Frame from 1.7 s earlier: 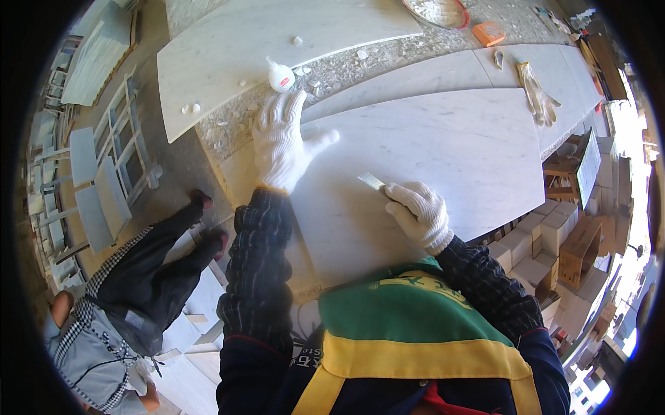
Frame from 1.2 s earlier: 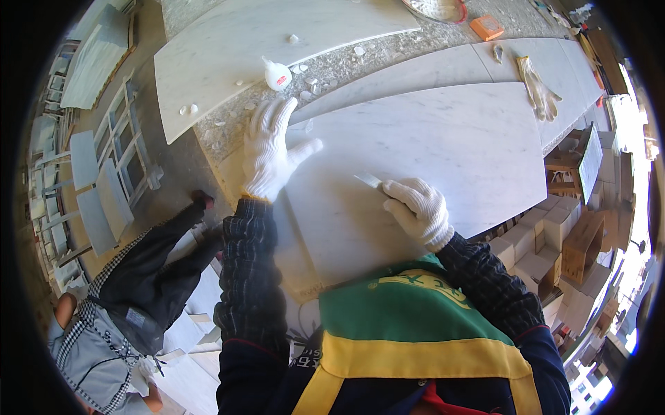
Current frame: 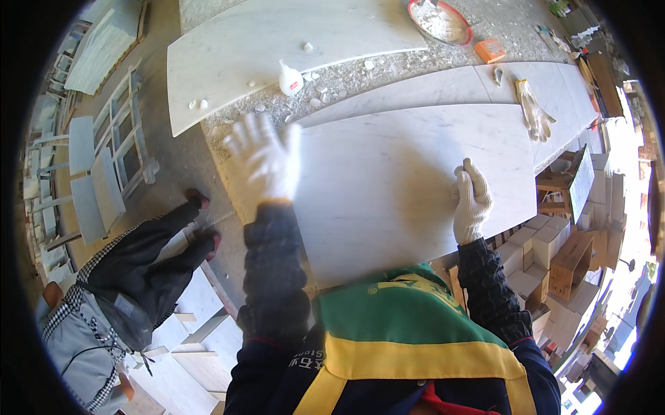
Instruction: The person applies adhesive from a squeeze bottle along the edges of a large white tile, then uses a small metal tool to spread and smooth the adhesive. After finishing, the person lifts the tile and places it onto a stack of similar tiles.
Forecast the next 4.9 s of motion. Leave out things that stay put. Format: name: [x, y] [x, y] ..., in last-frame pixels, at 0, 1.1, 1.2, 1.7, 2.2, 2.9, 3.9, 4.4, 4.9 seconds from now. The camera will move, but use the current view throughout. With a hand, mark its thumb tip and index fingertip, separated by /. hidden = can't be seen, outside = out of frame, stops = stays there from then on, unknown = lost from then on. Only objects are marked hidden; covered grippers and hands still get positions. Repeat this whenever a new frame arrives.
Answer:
small metal scraper blade: [460, 169] [335, 142] [332, 142] [324, 140] [340, 142] [309, 162] [294, 222] [306, 222] [319, 195]
left hand: [301, 134]/[273, 115] [311, 193]/[276, 167] [311, 194]/[276, 169] [310, 191]/[277, 165] [310, 190]/[276, 164] [305, 179]/[265, 162] [300, 231]/[302, 221] [269, 236]/[267, 226] [260, 237]/[240, 231]
right hand: [462, 174]/[463, 162] [349, 164]/[341, 140] [347, 164]/[338, 140] [333, 162]/[330, 140] [347, 164]/[340, 136] [323, 178]/[311, 156] [325, 231]/[307, 199] [329, 239]/[306, 201] [338, 209]/[322, 178]

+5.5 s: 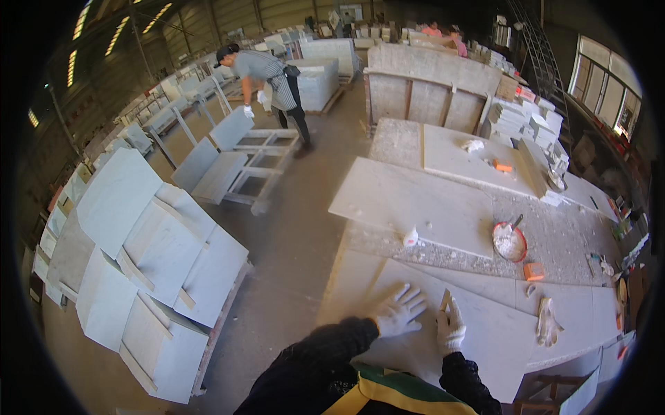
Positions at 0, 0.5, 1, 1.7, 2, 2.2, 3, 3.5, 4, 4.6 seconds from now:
small metal scraper blade: [445, 301] [429, 296] [421, 284] [430, 291] [411, 274] [383, 275] [462, 377] [451, 396] outside [391, 406]
left hand: [417, 325]/[422, 301] [365, 283]/[357, 262] [375, 291]/[373, 276] [374, 292]/[373, 276] [372, 292]/[372, 276] [372, 290]/[371, 275] [351, 245]/[339, 225] [326, 269]/[323, 251] [343, 258]/[340, 238] [310, 337]/[311, 321]
right hand: [442, 312]/[453, 297] [426, 308]/[435, 292] [418, 294]/[422, 282] [426, 301]/[433, 288] [405, 286]/[410, 273] [385, 288]/[388, 272] [453, 391]/[468, 379] [439, 409]/[454, 399] outside/[439, 410] outside/[399, 404]

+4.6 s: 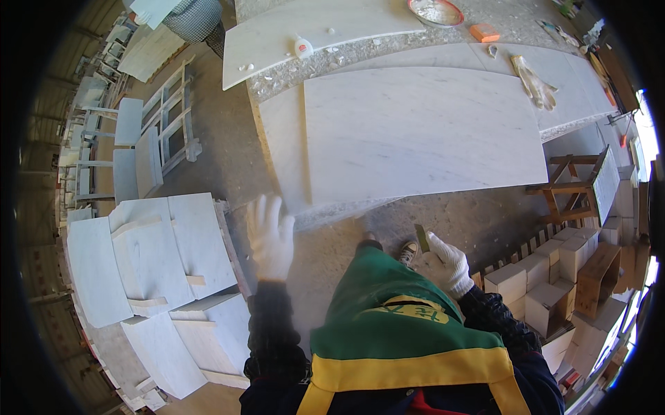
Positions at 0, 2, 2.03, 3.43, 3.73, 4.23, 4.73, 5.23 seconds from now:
small metal scraper blade: [422, 239] [442, 27] [441, 26] [342, 122] [338, 128] [329, 109] [335, 117] [327, 107]
white squeeze bottle with red label: [302, 48] [279, 66] [278, 68] [249, 87] [245, 92] [251, 94] stops
left hand: [288, 218]/[277, 200] [281, 101]/[279, 100] [279, 104]/[278, 103] [276, 109]/[273, 104] [275, 107]/[272, 103] [280, 111]/[273, 106] stops
right hand: [428, 255]/[428, 232] [449, 31]/[447, 33] [449, 31]/[446, 32] [355, 124]/[353, 122] [349, 133]/[348, 131] [339, 109]/[338, 110] [340, 124]/[340, 113] [332, 116]/[334, 104]

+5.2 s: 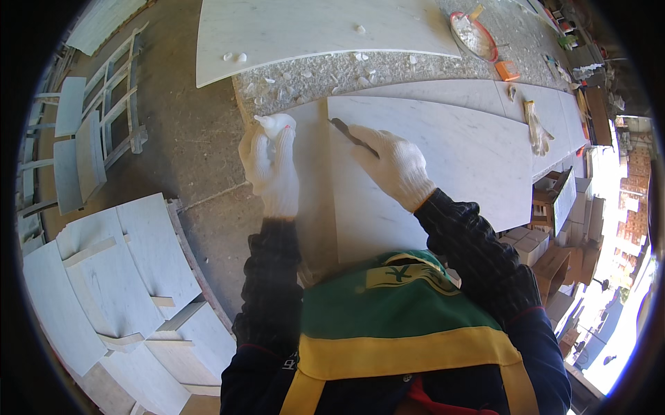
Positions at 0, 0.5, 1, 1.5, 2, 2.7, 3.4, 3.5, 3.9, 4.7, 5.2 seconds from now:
small metal scraper blade: [350, 136] [350, 144] [381, 171] [410, 175] [407, 176] stops
white squeeze bottle with red label: [275, 126] [281, 126] [281, 138] [305, 147] [311, 145] stops
left hand: [285, 133]/[273, 123] [291, 134]/[278, 124] [294, 146]/[283, 132] [302, 160]/[296, 148] [306, 157]/[296, 148] [309, 152]/[295, 148] [303, 156]/[294, 141] [303, 156]/[292, 141] [304, 156]/[293, 141] [305, 153]/[292, 141] [306, 151]/[293, 141]
right hand: [358, 151]/[357, 132] [363, 161]/[357, 140] [395, 190]/[390, 169] [413, 194]/[418, 172] stops

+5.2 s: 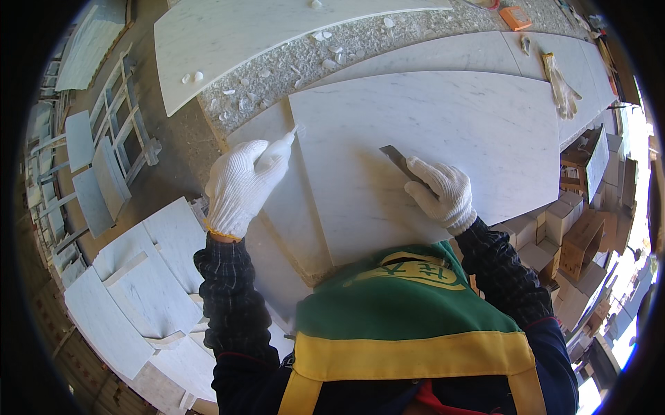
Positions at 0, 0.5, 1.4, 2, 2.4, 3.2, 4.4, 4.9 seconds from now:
small metal scraper blade: [399, 162] [400, 162] [400, 163] [401, 163] [401, 162] [402, 162] [435, 131] [433, 127]
white squeeze bottle with red label: [276, 154] [248, 101] [276, 51] stops
left hand: [281, 158]/[268, 148] [258, 111]/[247, 98] [279, 65]/[266, 48] [282, 68]/[260, 40] [272, 94]/[244, 63] [316, 136]/[286, 92] [303, 111]/[263, 86] [330, 138]/[316, 105]
right hand: [411, 186]/[412, 158] [412, 184]/[413, 158] [412, 186]/[413, 161] [413, 185]/[414, 161] [412, 185]/[413, 160] [414, 183]/[414, 159] [434, 159]/[441, 136] [432, 154]/[440, 131]

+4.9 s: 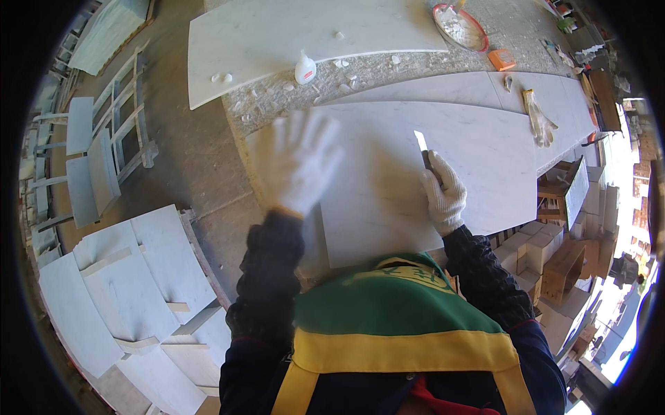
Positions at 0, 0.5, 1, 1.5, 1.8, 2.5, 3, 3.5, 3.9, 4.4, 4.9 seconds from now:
small metal scraper blade: [425, 151] [420, 152] [421, 148] [340, 191] [332, 204] [331, 119] [322, 129] [324, 134] [326, 137] [327, 134] [325, 143]
left hand: [336, 152]/[329, 122] [181, 194]/[199, 178] [221, 204]/[208, 193] [315, 215]/[318, 201] [326, 206]/[327, 204] [332, 201]/[317, 177] stops
right hand: [423, 174]/[430, 155] [423, 171]/[428, 152] [422, 168]/[429, 151] [361, 213]/[353, 184] [351, 221]/[334, 194] [345, 125]/[334, 111] [336, 136]/[322, 123] [345, 147]/[330, 130] [341, 142]/[330, 129] [341, 143]/[325, 127] [331, 154]/[325, 133]

